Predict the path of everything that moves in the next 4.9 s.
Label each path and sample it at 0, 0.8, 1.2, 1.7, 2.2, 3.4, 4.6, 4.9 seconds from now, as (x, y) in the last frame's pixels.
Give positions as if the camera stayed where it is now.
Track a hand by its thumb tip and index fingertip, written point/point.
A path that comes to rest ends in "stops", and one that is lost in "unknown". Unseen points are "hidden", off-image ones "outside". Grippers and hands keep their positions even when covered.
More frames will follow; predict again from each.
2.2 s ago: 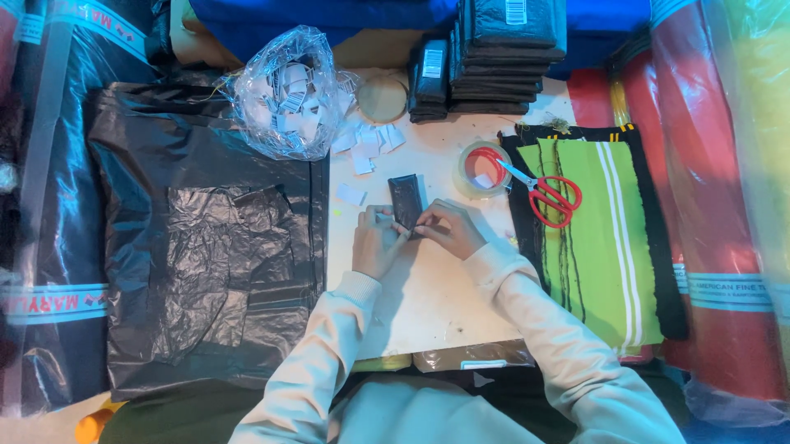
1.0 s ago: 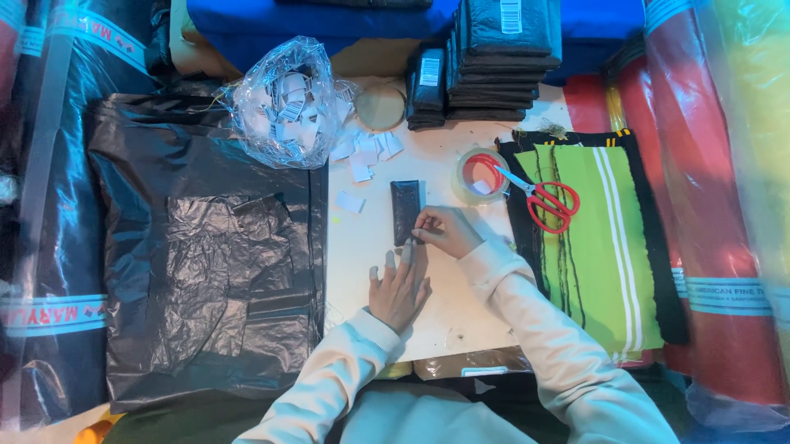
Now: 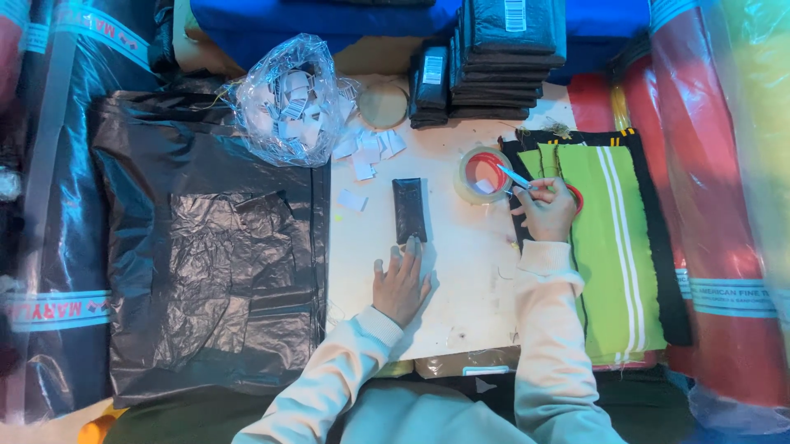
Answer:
left hand: (429, 277)/(416, 260) (430, 275)/(417, 264) (430, 276)/(418, 256) (431, 277)/(418, 253) (431, 277)/(420, 252) (426, 278)/(417, 252) (405, 242)/(386, 213) (416, 242)/(402, 222)
right hand: (518, 192)/(528, 187) (514, 186)/(526, 176) (427, 224)/(439, 213) (416, 228)/(428, 220) (416, 231)/(425, 224) (410, 230)/(424, 198) (405, 225)/(426, 183) (418, 217)/(421, 205)

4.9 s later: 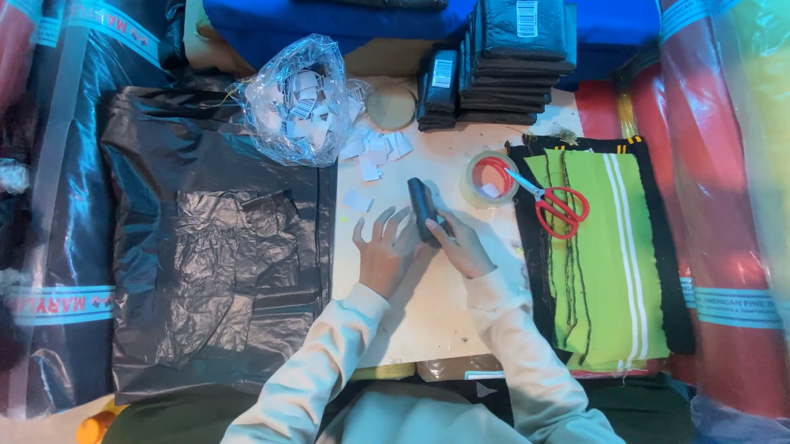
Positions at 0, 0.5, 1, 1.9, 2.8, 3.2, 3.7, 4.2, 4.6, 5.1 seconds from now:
small black plastic-wrapped packet: (423, 211) (427, 244) (425, 251) (420, 254) (423, 253) (422, 253) (423, 254) (426, 259) (428, 257) (432, 255)
left hand: (423, 246)/(409, 226) (423, 255)/(406, 228) (442, 259)/(434, 238) (437, 257)/(435, 244) (440, 250)/(435, 242) (440, 252)/(434, 242) (444, 261)/(413, 231) (442, 265)/(414, 251) (441, 262)/(417, 248) (443, 258)/(419, 245)
right hand: (426, 221)/(428, 210) (424, 260)/(428, 237) (430, 265)/(456, 243) (431, 264)/(446, 245) (436, 263)/(443, 246) (432, 266)/(453, 236) (437, 261)/(441, 239) (443, 265)/(448, 239) stops

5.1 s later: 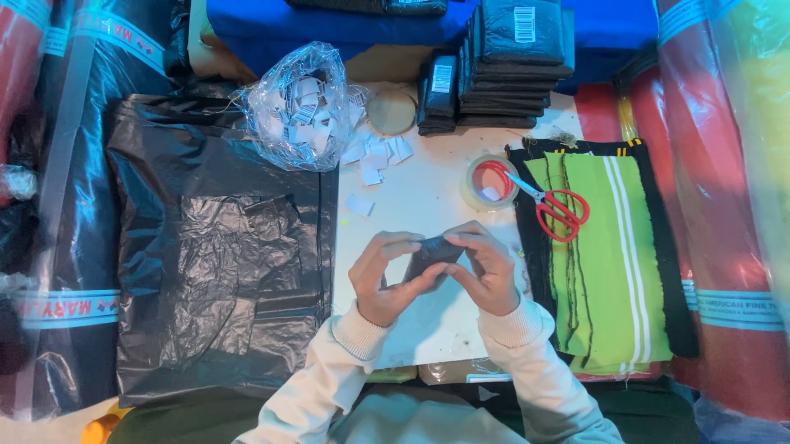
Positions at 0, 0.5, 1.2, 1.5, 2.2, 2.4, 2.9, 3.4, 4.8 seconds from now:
small black plastic-wrapped packet: (431, 258) (430, 258) (423, 239) (405, 241) (420, 246) (419, 254) (414, 244) (421, 238) (423, 233)
left hand: (440, 261)/(417, 248) (440, 257)/(419, 248) (403, 228)/(404, 238) (396, 232)/(392, 243) (398, 223)/(399, 200) (391, 235)/(395, 219) (405, 253)/(396, 218) (423, 260)/(408, 222) (392, 227)/(397, 222)
right hand: (446, 263)/(450, 237) (442, 262)/(445, 235) (421, 244)/(434, 224) (418, 244)/(424, 227) (431, 231)/(444, 219) (441, 232)/(450, 230) (416, 261)/(424, 226) (418, 254)/(419, 219) (427, 255)/(432, 236)

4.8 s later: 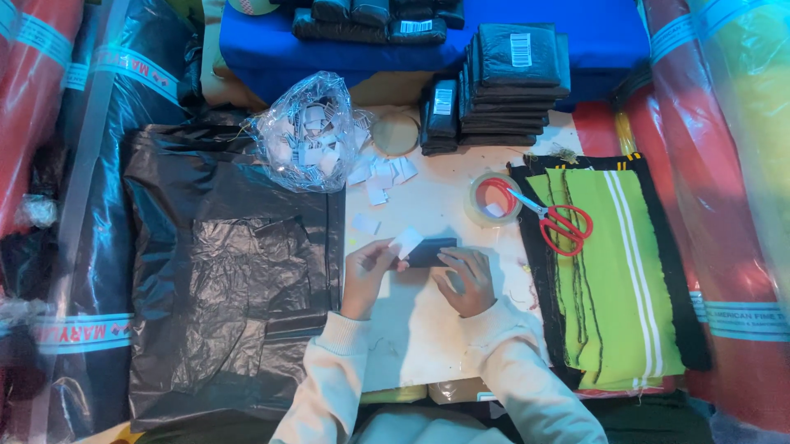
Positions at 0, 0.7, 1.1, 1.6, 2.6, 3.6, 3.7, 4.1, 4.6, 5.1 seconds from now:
white barcode sticker: (406, 243) (434, 260) (441, 265) (446, 265) (446, 278) stops
left hand: (398, 247)/(403, 242) (418, 261)/(415, 247) (443, 278)/(435, 259) (446, 281)/(444, 259) (438, 277)/(452, 274) (436, 281)/(447, 276) (437, 281)/(446, 274) (440, 281)/(447, 274) (438, 278)/(445, 273) (434, 276)/(443, 274)
right hand: (432, 274)/(438, 254) (450, 258)/(447, 264) (451, 259)/(452, 267) (453, 267)/(452, 260) (451, 274)/(454, 257) (442, 290)/(447, 258) (442, 290)/(448, 258) (440, 289)/(447, 259) (441, 288)/(441, 263) (445, 279)/(439, 259)

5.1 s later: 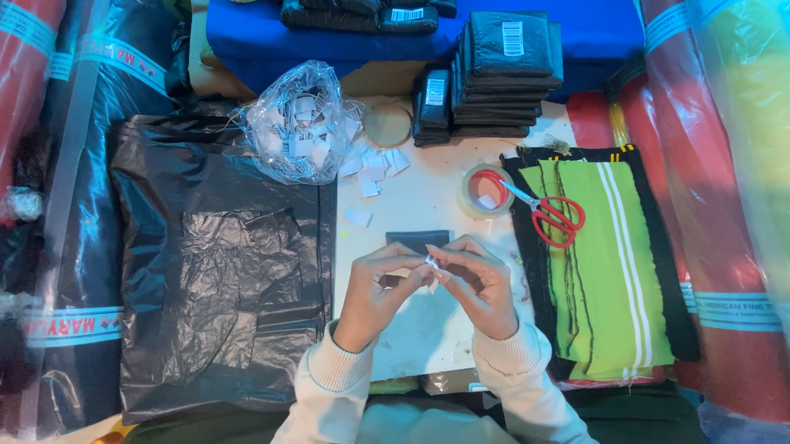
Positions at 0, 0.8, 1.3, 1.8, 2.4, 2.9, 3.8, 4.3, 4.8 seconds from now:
left hand: (424, 267)/(434, 265) (427, 267)/(428, 258) (431, 270)/(429, 259) (430, 268)/(429, 259) (430, 264)/(429, 261) (427, 262)/(428, 263) (426, 252)/(419, 246) (436, 263)/(431, 261) (441, 280)/(435, 271)
right hand: (436, 270)/(430, 250) (444, 272)/(431, 252) (442, 274)/(431, 253) (441, 273)/(430, 251) (440, 270)/(430, 248) (438, 271)/(426, 252) (446, 256)/(439, 241) (436, 262)/(442, 249) (446, 274)/(450, 266)

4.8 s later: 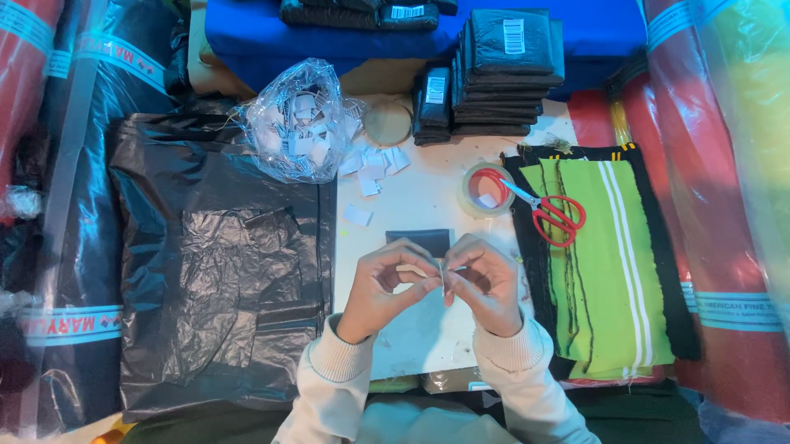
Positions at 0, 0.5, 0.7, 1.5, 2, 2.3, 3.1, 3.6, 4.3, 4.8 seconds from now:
white barcode sticker: (442, 276) (439, 282) (439, 282) (442, 282) (437, 288) (436, 288) (438, 293) stops
left hand: (441, 280)/(436, 272) (437, 287)/(433, 277) (435, 288)/(431, 278) (438, 286)/(438, 276) (447, 297)/(422, 273) (441, 297)/(415, 260) (439, 298)/(421, 259) (436, 292)/(421, 257) (436, 293)/(424, 258) (432, 287)/(421, 254)
right hand: (446, 274)/(451, 266) (444, 276)/(446, 269) (445, 279)/(448, 267) (442, 272)/(449, 269) (442, 281)/(444, 272) (435, 282)/(449, 274) (441, 282)/(460, 275) (441, 283)/(460, 278) (439, 289)/(460, 280) (435, 290)/(459, 281)

